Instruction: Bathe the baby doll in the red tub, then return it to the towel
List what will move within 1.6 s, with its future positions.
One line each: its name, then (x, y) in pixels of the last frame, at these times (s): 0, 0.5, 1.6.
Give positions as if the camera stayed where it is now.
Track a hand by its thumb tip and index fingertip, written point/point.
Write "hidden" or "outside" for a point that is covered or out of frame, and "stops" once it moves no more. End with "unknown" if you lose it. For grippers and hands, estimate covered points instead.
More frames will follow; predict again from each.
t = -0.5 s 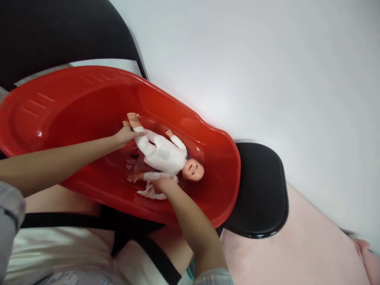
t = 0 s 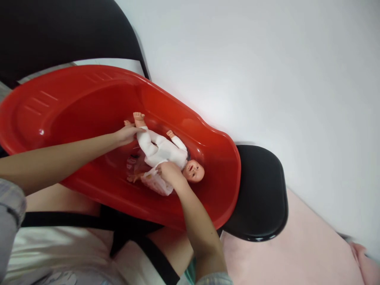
white patterned washcloth: (157, 181) (159, 145) (164, 162)
right hand: (161, 171)/(155, 171) (163, 153)/(162, 132) (160, 152)/(163, 147)

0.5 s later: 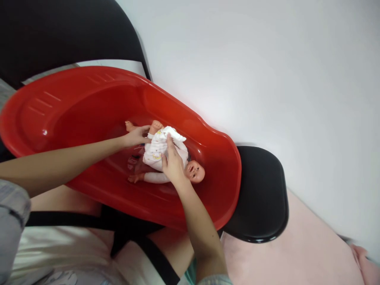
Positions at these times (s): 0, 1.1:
white patterned washcloth: (160, 146) (165, 163)
right hand: (163, 154)/(163, 133) (161, 153)/(164, 148)

